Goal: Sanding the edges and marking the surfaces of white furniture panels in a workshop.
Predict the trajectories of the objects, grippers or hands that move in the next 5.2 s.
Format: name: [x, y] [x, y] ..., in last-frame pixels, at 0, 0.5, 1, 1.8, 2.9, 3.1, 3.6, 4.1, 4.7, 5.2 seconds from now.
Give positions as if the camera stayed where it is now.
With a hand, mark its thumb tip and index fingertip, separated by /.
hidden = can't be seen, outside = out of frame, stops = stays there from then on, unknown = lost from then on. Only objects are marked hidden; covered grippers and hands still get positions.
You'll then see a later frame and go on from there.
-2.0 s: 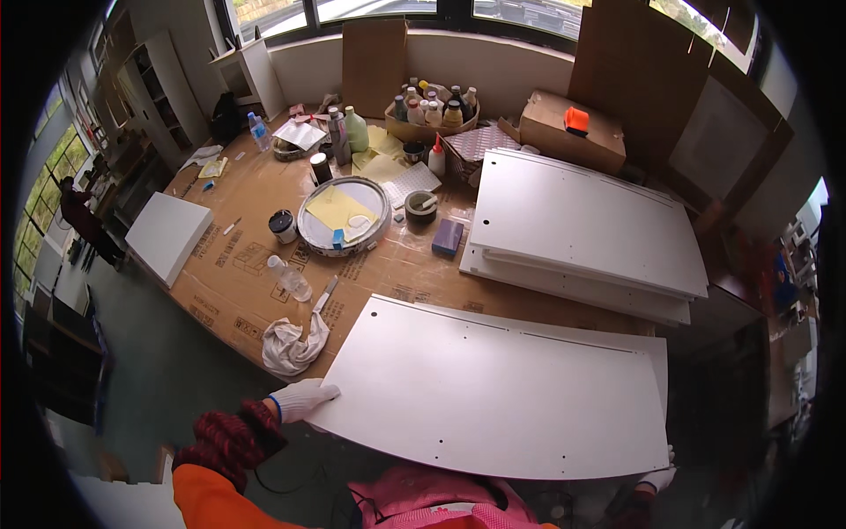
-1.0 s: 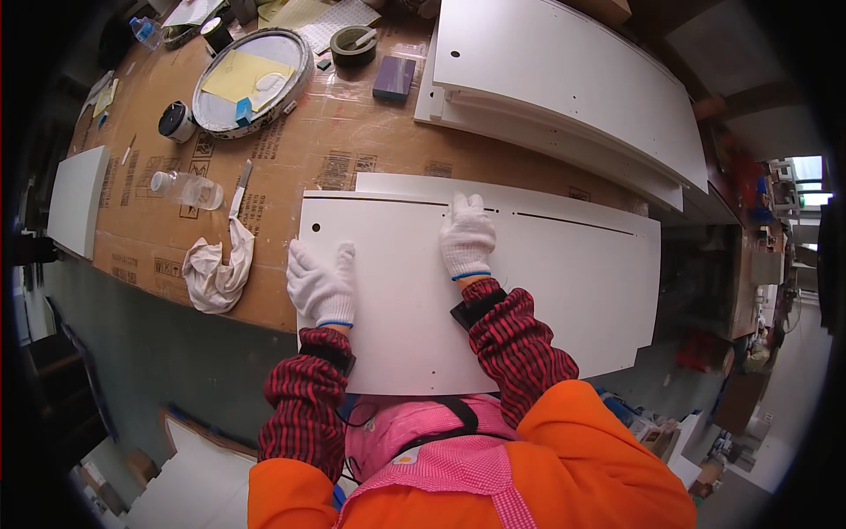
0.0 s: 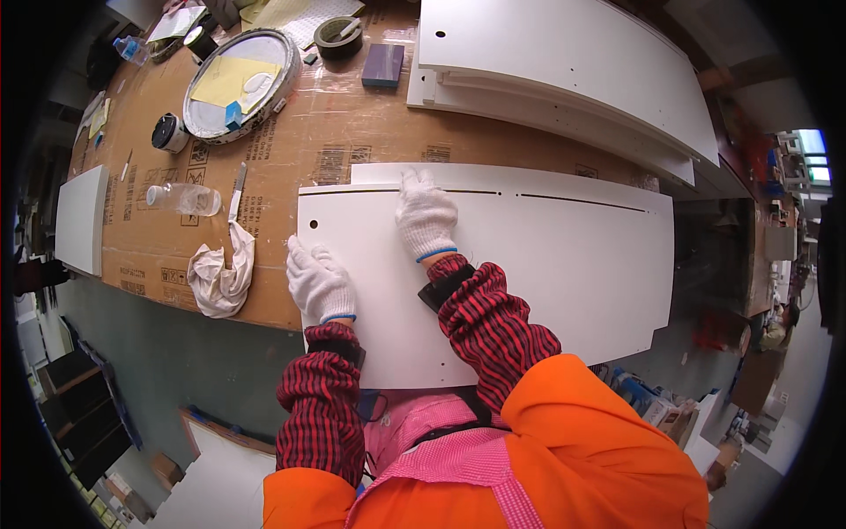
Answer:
small metal scraper blade: [408, 171] [639, 199] [372, 166] [571, 179] [633, 198] [647, 197] [639, 197] [334, 174] [554, 185] [621, 205]
left hand: [317, 248]/[289, 235] [320, 242]/[293, 228] [321, 247]/[293, 237] [312, 246]/[287, 231] [293, 246]/[272, 236] [297, 243]/[276, 236] [299, 243]/[278, 233] [315, 243]/[288, 237] [306, 244]/[282, 237] [288, 243]/[267, 240]
right hand: [411, 196]/[411, 177] [627, 203]/[632, 202] [376, 192]/[374, 170] [560, 193]/[566, 181] [627, 209]/[629, 201] [640, 209]/[642, 202] [630, 209]/[635, 201] [343, 197]/[342, 179] [551, 201]/[554, 189] [631, 211]/[631, 207]

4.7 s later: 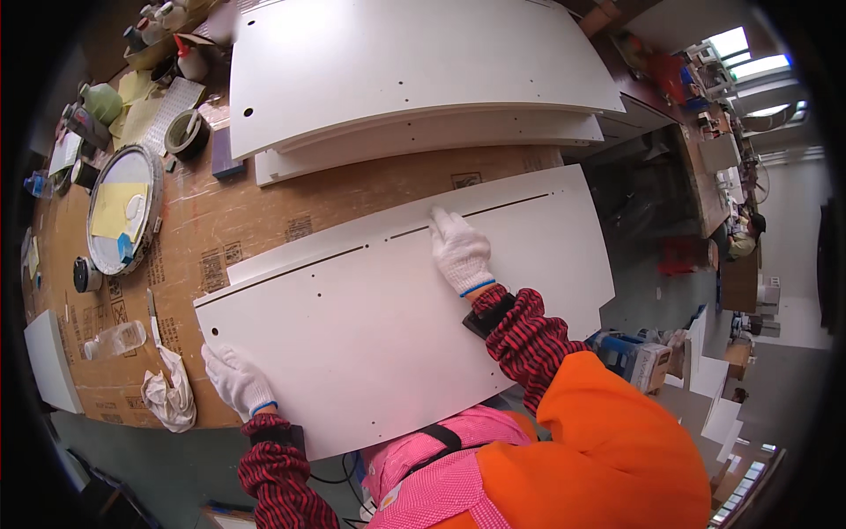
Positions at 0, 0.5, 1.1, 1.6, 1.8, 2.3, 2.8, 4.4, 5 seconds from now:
white panel with groove and drilled holes: [403, 328] [424, 316] [445, 308] [442, 309] [437, 312] [428, 291] [434, 287] [442, 289] [439, 293]
small metal scraper blade: [435, 209] [523, 196] [558, 187] [581, 276] [586, 322] [601, 334] [597, 301] [553, 320] [474, 385]
left hand: [223, 348]/[204, 346] [210, 350]/[195, 350] [203, 351]/[190, 349] [190, 341]/[175, 337] [187, 334]/[174, 329] [193, 326]/[183, 319] [204, 322]/[192, 314] [210, 322]/[196, 319] [209, 326]/[196, 324]
right hand: [437, 227]/[436, 213] [535, 199]/[536, 193] [572, 200]/[562, 189] [591, 284]/[581, 275] [595, 332]/[586, 320] [597, 347]/[603, 333] [595, 313]/[598, 300] [555, 331]/[556, 323] [502, 367]/[497, 356]

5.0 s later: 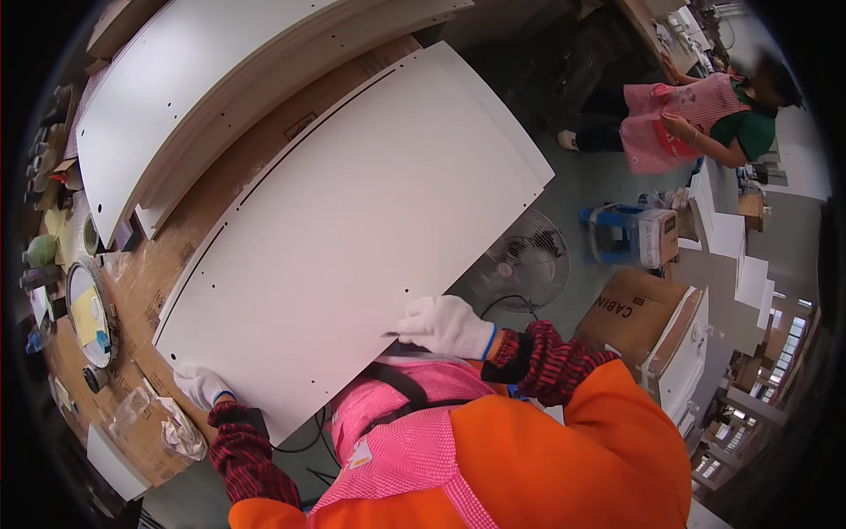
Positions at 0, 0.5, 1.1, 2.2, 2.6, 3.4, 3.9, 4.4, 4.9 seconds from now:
white panel with groove and drilled holes: [346, 241] [342, 244] [342, 246] [322, 261] stops
small metal scraper blade: [390, 335] [350, 363] [311, 377] [268, 180] [289, 165] [198, 344] [224, 396] [255, 412] [276, 424]
left hand: [178, 362]/[173, 364] [179, 362]/[176, 366] [188, 356]/[179, 359] [207, 383]/[187, 391] stops
right hand: [419, 304]/[407, 293] [356, 367]/[350, 359] [322, 373]/[311, 369] [272, 190]/[271, 176] [294, 175]/[296, 163] [208, 345]/[200, 338] [229, 391]/[225, 393] [258, 401]/[253, 407] [283, 412]/[276, 420]

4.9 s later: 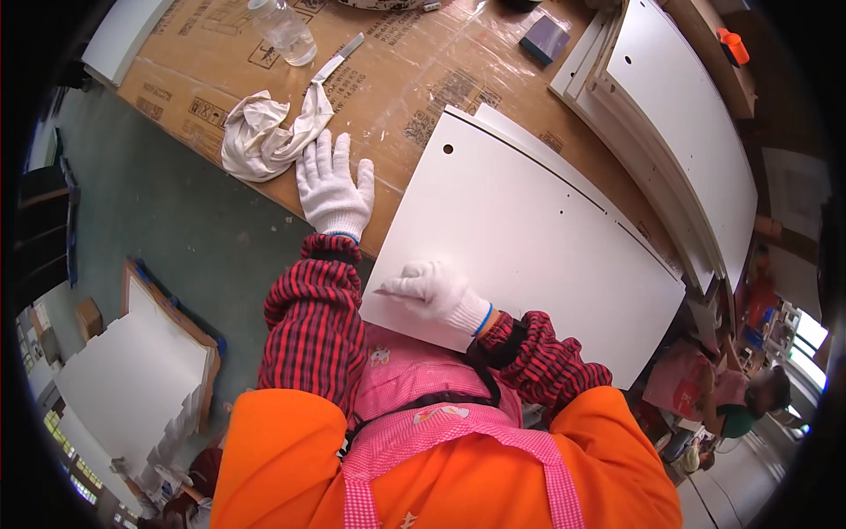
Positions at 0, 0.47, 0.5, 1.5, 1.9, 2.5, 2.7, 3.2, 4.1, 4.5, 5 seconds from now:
small metal scraper blade: [378, 291] [399, 324] [412, 303] [426, 340] [496, 331] [489, 339] [401, 324] [358, 306] [518, 250] [537, 197] [609, 282]
right hand: [404, 296]/[387, 291] [431, 303]/[421, 294] [435, 302]/[426, 293] [448, 348]/[443, 334] [497, 343]/[501, 328] [488, 352]/[493, 336] [417, 339]/[408, 326] [373, 322]/[365, 307] [517, 265]/[523, 252] [536, 211]/[541, 200] [605, 290]/[613, 282]

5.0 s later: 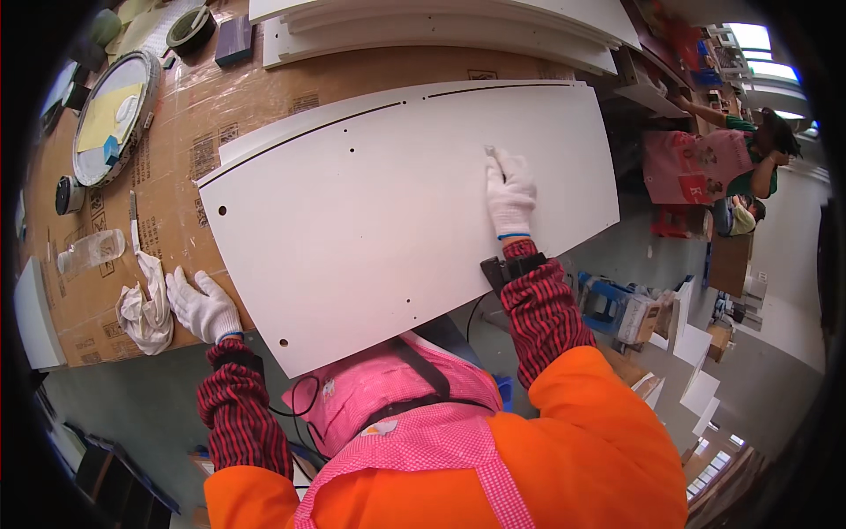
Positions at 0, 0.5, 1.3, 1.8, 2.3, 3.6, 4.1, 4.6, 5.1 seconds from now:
small metal scraper blade: [489, 151] [435, 103] [596, 109] [431, 231] [614, 197] [564, 225] [514, 220] [463, 219] [330, 403]
right hand: [491, 162]/[494, 148] [442, 114]/[442, 103] [592, 114]/[594, 110] [441, 248]/[433, 237] [614, 201]/[617, 197] [554, 237]/[556, 228] [514, 229]/[514, 217] [470, 233]/[467, 215] [338, 387]/[332, 382]

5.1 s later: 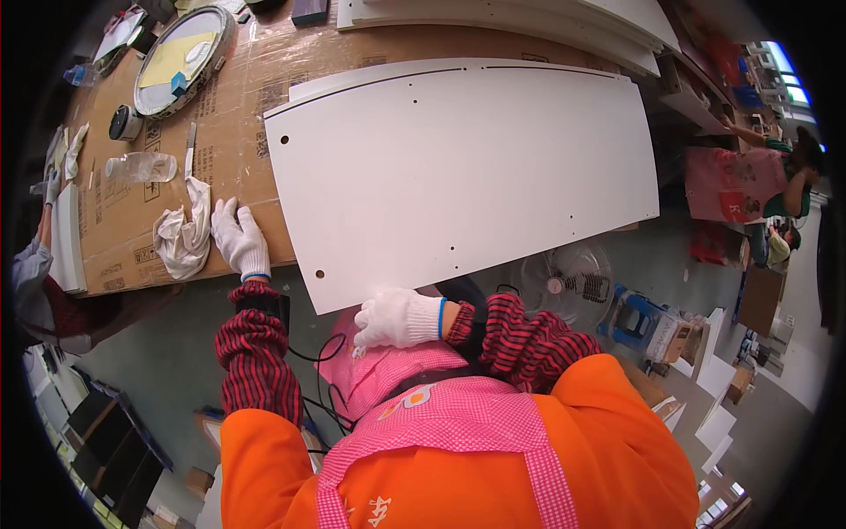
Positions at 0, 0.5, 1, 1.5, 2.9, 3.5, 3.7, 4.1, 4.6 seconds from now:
white panel with groove and drilled holes: [465, 169] [465, 169] [469, 166] [498, 150] outside stops
small metal scraper blade: [357, 352] [329, 232] [579, 158] hidden [581, 66] [651, 98] [553, 70] [650, 98] [634, 121]
left hand: [243, 209]/[230, 200] [208, 288]/[233, 263] [308, 233]/[299, 247] [258, 219]/[275, 231] [445, 73]/[436, 47] [460, 145]/[456, 110] [458, 145]/[456, 110] [458, 146]/[455, 112] [453, 140]/[456, 106]
right hand: [368, 336]/[364, 331] [344, 238]/[335, 229] [577, 164]/[582, 161] [657, 205]/[650, 214] [584, 71]/[585, 78] [644, 100]/[643, 101] [562, 84]/[559, 79] [649, 96]/[647, 96] [647, 135]/[637, 121]

